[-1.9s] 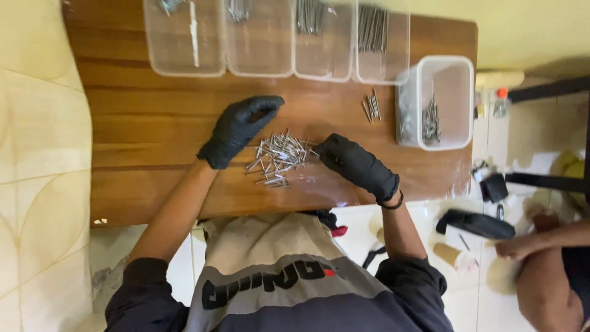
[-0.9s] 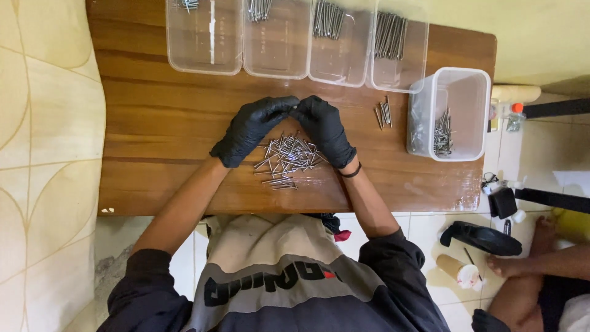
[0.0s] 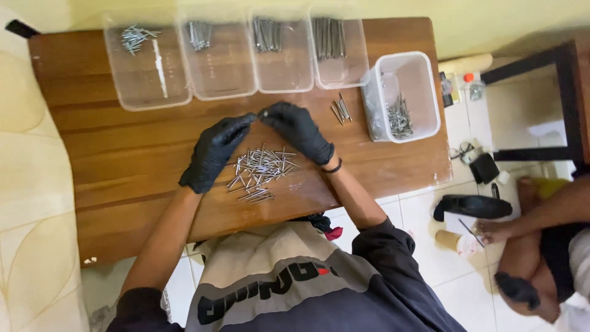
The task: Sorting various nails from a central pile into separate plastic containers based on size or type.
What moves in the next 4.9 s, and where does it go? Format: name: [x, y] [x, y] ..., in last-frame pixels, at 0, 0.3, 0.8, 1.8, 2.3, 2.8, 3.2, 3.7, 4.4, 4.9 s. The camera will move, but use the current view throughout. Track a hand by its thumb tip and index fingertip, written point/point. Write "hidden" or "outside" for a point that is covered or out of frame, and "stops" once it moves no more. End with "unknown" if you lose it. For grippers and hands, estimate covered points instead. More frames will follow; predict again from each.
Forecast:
steel nail: [265, 114] [340, 96] hidden hidden hidden hidden hidden hidden hidden hidden
steel nail: hidden hidden hidden hidden [229, 164] [251, 123] [253, 124] [253, 126] [291, 68] hidden
left hand: [250, 130]/[255, 119] [251, 128]/[257, 118] [249, 129]/[255, 117] [240, 130]/[247, 117] [247, 126]/[246, 114] [248, 127]/[247, 108] [251, 131]/[250, 110] [252, 133]/[252, 110] [248, 133]/[247, 108] [245, 130]/[247, 110]
right hand: [265, 119]/[264, 113] [333, 104]/[339, 102] [349, 112]/[348, 118] [244, 174]/[230, 178] [235, 168]/[231, 162] [251, 126]/[252, 120] [254, 127]/[255, 119] [253, 129]/[255, 123] [290, 59]/[295, 41] [288, 20]/[289, 26]

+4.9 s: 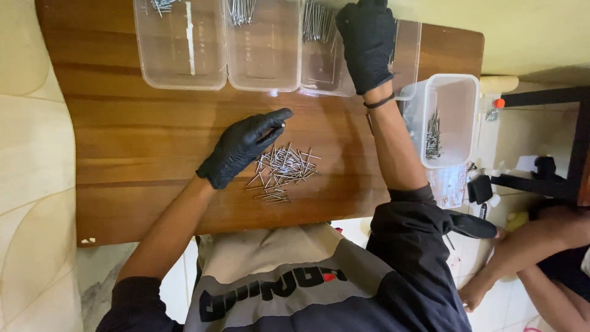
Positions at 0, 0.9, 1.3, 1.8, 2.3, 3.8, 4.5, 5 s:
left hand: [279, 131]/[288, 112] [279, 132]/[287, 114] [280, 132]/[288, 114] [281, 133]/[288, 106] [286, 132]/[275, 84] [294, 143]/[302, 124] stops
right hand: [346, 15]/[345, 21] [327, 40]/[344, 31] [328, 36]/[342, 28] [368, 36]/[367, 25] [289, 126]/[291, 118] [369, 119]/[373, 121] [374, 120]/[375, 118] [376, 119]/[378, 120]

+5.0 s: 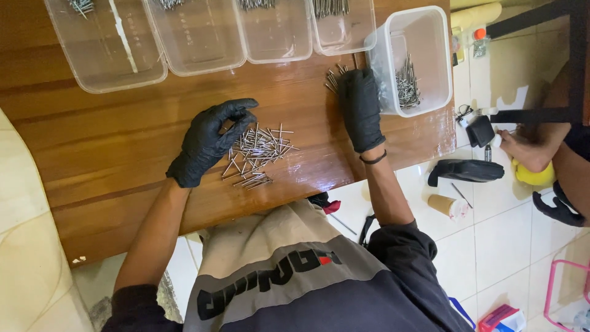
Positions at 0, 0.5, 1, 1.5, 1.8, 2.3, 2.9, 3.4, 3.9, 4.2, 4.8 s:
small bunch of steel nails: [336, 77] [337, 77] [338, 80] [334, 75] [327, 83] hidden hidden [300, 24] outside outside outside
left hand: [252, 120]/[255, 102] [255, 122]/[255, 104] [254, 124]/[254, 107] [255, 123]/[257, 107] [250, 123]/[253, 110] [248, 124]/[253, 109] [249, 122]/[252, 109] [241, 121]/[246, 107] [237, 122]/[244, 105] [238, 124]/[243, 104] [236, 118]/[242, 103]
right hand: [343, 78]/[346, 79] [348, 77]/[351, 82] [356, 79]/[350, 79] [328, 82]/[337, 78] [336, 85]/[337, 67] [329, 103]/[327, 79] [324, 106]/[325, 79] [302, 22]/[305, 27] outside outside outside/[251, 12]

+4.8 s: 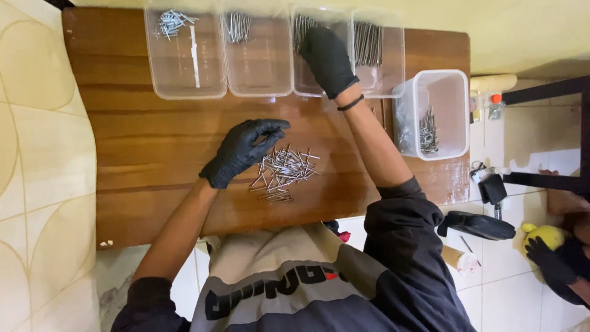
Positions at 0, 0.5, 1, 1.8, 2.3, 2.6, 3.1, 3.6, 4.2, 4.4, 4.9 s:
steel nail: hidden hidden [287, 151] [278, 120] [277, 121] [278, 120] [319, 82] [307, 30] hidden hidden hidden
left hand: [279, 137]/[286, 124] [273, 123]/[268, 114] [277, 126]/[281, 121] [272, 129]/[274, 107] [271, 127]/[274, 104] [274, 127]/[277, 105] [272, 130]/[274, 116] [272, 135]/[276, 116] [273, 127]/[276, 115] stops
right hand: [304, 44]/[303, 54] [271, 127]/[272, 123] [291, 147]/[292, 146] [275, 123]/[277, 113] [273, 123]/[280, 116] [274, 124]/[280, 118] [317, 77]/[319, 73] [304, 19]/[311, 20] [312, 84]/[314, 86] [305, 156]/[305, 151] [307, 161]/[310, 153]

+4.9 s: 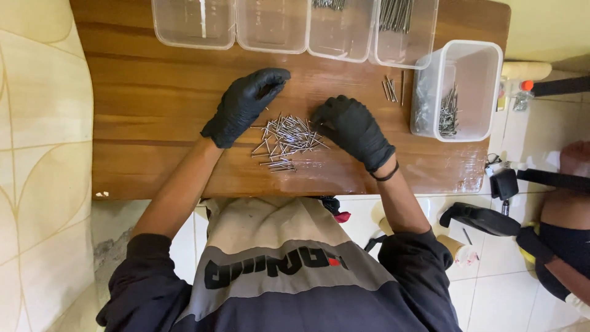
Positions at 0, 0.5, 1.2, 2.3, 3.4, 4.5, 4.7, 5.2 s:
steel nail: [314, 125] [310, 109] [289, 78] [291, 81] outside hidden hidden hidden
right hand: [315, 129]/[319, 121] [314, 112]/[315, 106] [288, 85]/[292, 76] [290, 82]/[296, 75] outside [302, 119]/[301, 116] [287, 126]/[287, 122] [282, 128]/[268, 137]

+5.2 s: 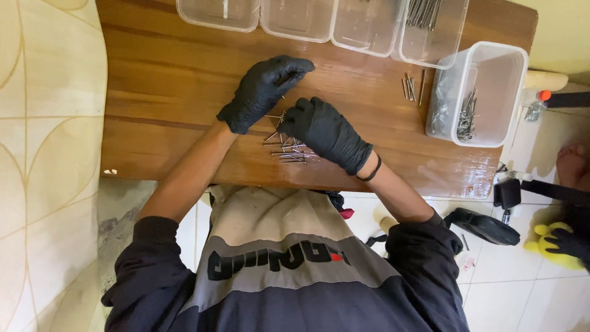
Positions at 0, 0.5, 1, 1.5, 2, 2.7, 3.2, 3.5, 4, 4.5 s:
steel nail: hidden [276, 132] [319, 70] [313, 73] [315, 73] outside outside hidden hidden hidden
steel nail: hidden hidden hidden hidden hidden hidden hidden hidden [331, 133] [327, 101]
right hand: [299, 119]/[284, 126] [278, 132]/[280, 124] [320, 77]/[323, 65] [312, 75]/[317, 69] [311, 76]/[319, 66] outside outside [374, 2]/[376, 9] [332, 137]/[338, 131] [327, 111]/[329, 102]

